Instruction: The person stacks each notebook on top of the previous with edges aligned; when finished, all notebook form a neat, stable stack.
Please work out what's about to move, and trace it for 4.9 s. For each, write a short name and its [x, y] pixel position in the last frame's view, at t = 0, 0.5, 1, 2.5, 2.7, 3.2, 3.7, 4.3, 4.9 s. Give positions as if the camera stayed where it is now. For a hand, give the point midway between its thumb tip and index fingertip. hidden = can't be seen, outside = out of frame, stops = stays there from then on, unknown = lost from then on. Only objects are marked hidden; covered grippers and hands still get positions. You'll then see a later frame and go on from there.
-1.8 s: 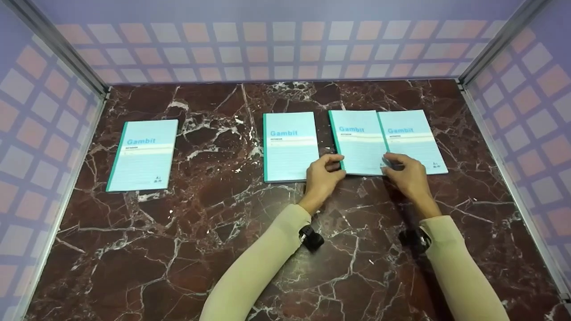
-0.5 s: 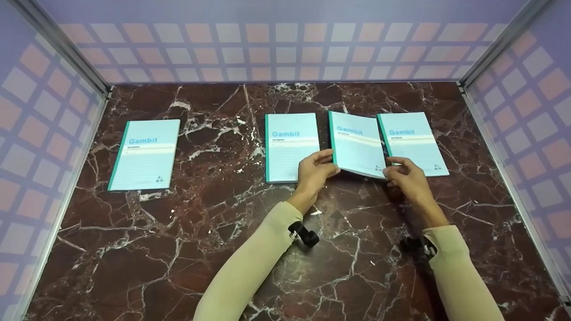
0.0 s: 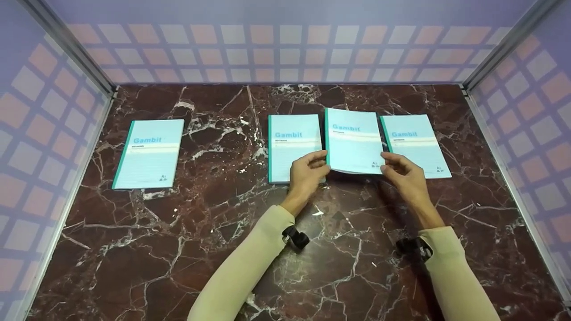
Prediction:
light blue Gambit notebook: [354, 141] [335, 137] [316, 139] [297, 145] stops
left hand: [325, 156] [307, 156] [288, 159] [270, 168] stops
right hand: [378, 157] [360, 153] [340, 155] [320, 164] stops

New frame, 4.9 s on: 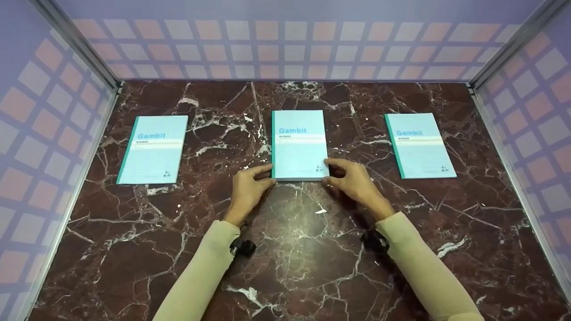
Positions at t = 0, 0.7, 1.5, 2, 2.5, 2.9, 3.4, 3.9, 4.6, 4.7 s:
light blue Gambit notebook: [153, 149] [153, 149] [153, 149] [153, 149] [153, 149] [155, 149] [155, 151] [157, 150] [168, 149] [171, 148]
left hand: [272, 169] [235, 162] [171, 158] [139, 164] [123, 171] [122, 177] [122, 178] [128, 176] [138, 174] [139, 172]
right hand: [322, 165] [288, 155] [230, 162] [209, 163] [187, 171] [177, 176] [181, 173] [190, 164] [196, 159] [199, 157]

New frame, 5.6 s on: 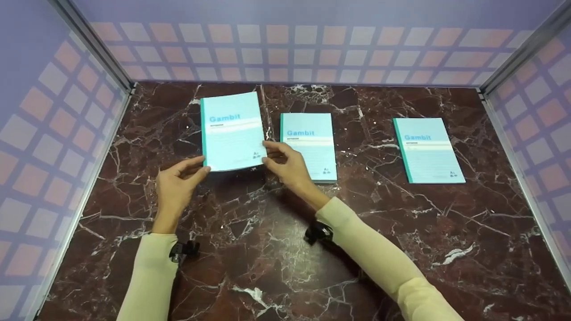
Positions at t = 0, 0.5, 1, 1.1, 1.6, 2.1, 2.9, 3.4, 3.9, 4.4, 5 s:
light blue Gambit notebook: [233, 131] [268, 134] [295, 139] [299, 140] [309, 142] stops
left hand: [204, 159] [238, 160] [265, 163] [269, 163] [281, 164] [283, 167] stops
right hand: [260, 148] [293, 154] [318, 160] [322, 161] [332, 162] [333, 166] stops

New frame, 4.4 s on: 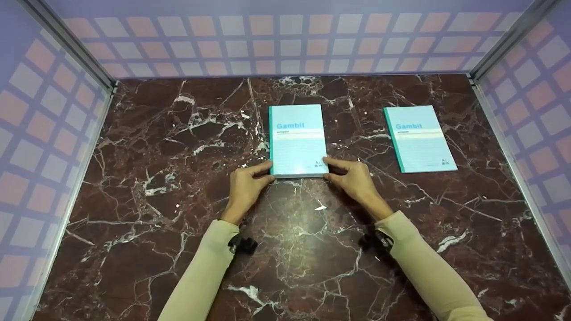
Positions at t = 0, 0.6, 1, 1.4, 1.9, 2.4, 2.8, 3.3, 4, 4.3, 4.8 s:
left hand: [270, 166] [272, 164] [282, 154] [315, 148] [356, 152] [378, 152] [390, 153] [400, 160] [397, 156] stops
right hand: [321, 164] [323, 163] [339, 152] [375, 140] [421, 139] [443, 145] [448, 152] [444, 155] [445, 157] [445, 159] [440, 160]

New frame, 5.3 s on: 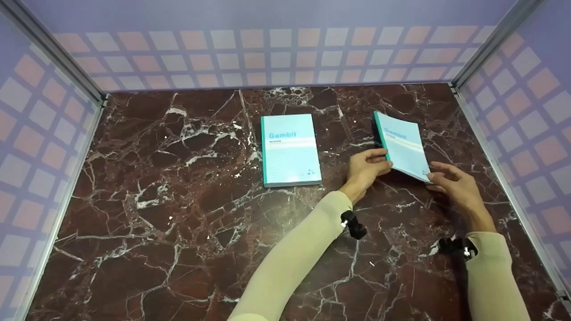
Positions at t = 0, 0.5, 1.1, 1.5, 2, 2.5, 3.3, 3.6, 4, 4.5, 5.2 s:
light blue Gambit notebook: [402, 146] [399, 142] [370, 133] [347, 134] [317, 136] [299, 142] [290, 147] stops
left hand: [387, 154] [378, 151] [344, 147] [320, 153] [290, 158] [272, 166] [265, 171] stops
right hand: [426, 166] [424, 162] [393, 154] [370, 155] [342, 158] [322, 162] [314, 166] stops

